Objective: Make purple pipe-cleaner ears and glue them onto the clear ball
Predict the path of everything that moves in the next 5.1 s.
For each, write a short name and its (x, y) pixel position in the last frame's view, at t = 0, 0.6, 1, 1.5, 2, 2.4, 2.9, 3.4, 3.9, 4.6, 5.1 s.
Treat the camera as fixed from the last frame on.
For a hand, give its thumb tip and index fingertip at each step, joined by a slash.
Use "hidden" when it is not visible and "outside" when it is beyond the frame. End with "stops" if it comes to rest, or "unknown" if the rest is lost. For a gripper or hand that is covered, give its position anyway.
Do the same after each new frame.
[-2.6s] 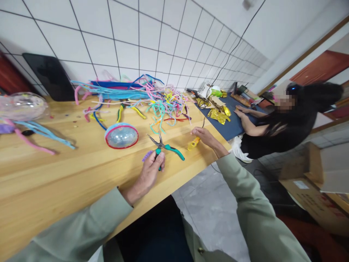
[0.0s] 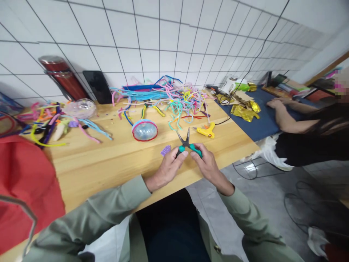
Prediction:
teal-handled pliers: (186, 145) (181, 140) (171, 144) (157, 143) (151, 137) (152, 139) (153, 139) (154, 140) (156, 140) (159, 143) (177, 130)
left hand: (187, 150)/(180, 161) (170, 142)/(168, 142) (151, 136)/(153, 136) (141, 135)/(142, 139) (131, 126)/(133, 131) (131, 127)/(138, 132) (138, 130)/(141, 135) (135, 129)/(140, 135) (134, 128)/(136, 136) (127, 123)/(127, 128) (119, 121)/(118, 120)
right hand: (190, 152)/(189, 149) (185, 148)/(186, 149) (179, 150)/(179, 152) (166, 147)/(167, 151) (162, 140)/(164, 146) (163, 137)/(164, 146) (161, 137)/(168, 149) (161, 139)/(167, 150) (163, 139)/(169, 150) (164, 145)/(167, 150) (188, 132)/(186, 140)

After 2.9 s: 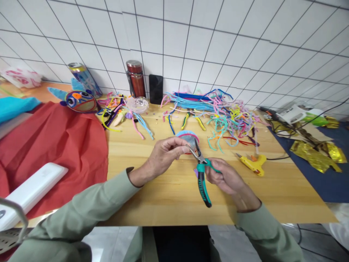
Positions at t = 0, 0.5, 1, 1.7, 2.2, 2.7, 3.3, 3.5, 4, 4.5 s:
teal-handled pliers: (201, 159) (203, 163) (203, 163) (204, 165) (227, 156) (311, 174) (302, 174) (303, 173) (309, 171) (309, 176)
left hand: (194, 148)/(189, 150) (193, 147)/(190, 152) (192, 145)/(185, 150) (180, 133)/(176, 137) (168, 126)/(166, 125) unknown
right hand: (210, 160)/(210, 173) (210, 163)/(209, 175) (211, 163)/(210, 174) (210, 170)/(209, 175) (240, 164)/(232, 170) (312, 183)/(303, 190) (310, 186)/(292, 194) (306, 184)/(291, 193) (307, 181)/(296, 181) (312, 181)/(304, 187)

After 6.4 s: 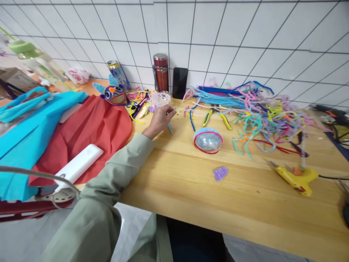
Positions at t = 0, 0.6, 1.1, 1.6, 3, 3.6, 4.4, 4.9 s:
teal-handled pliers: hidden outside (348, 195) stops
purple pipe-cleaner ear: (220, 173) (220, 173) (220, 172) (222, 174) (225, 131) stops
left hand: (174, 112)/(173, 114) (181, 111)/(182, 111) (217, 177)/(218, 172) (218, 178)/(217, 175) (212, 146)/(207, 128) stops

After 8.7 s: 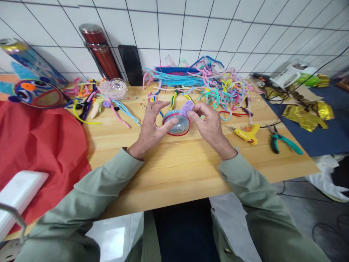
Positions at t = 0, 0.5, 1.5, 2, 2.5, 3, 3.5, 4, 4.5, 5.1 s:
purple pipe-cleaner ear: (187, 108) (160, 110) (161, 115) stops
left hand: (177, 122)/(171, 105) (165, 112)/(161, 118) (166, 118)/(165, 121) stops
right hand: (186, 111)/(191, 116) (180, 122)/(183, 108) (178, 128)/(181, 113) stops

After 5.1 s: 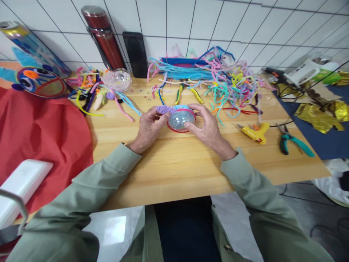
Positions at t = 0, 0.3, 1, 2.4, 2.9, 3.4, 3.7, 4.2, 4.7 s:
yellow hot glue gun: (256, 133) (256, 133) (256, 133) (255, 135) (254, 136) (262, 107) (230, 75) (241, 54) (230, 69)
purple pipe-cleaner ear: (165, 110) (165, 110) (164, 110) (167, 111) (164, 106) (158, 96) (156, 71) (155, 61) (153, 61)
left hand: (171, 113)/(170, 115) (171, 113)/(170, 114) (170, 114)/(170, 115) (171, 114)/(170, 113) (169, 109)/(169, 111) (168, 101)/(165, 106) (173, 71)/(169, 83) (168, 56)/(166, 80) (165, 52)/(166, 80)
right hand: (183, 124)/(186, 108) (182, 124)/(186, 108) (183, 124)/(186, 108) (266, 135)/(256, 128) (262, 137)/(254, 130) (229, 116)/(227, 109) (209, 97)/(203, 94) (220, 85)/(208, 94) (215, 94)/(206, 103)

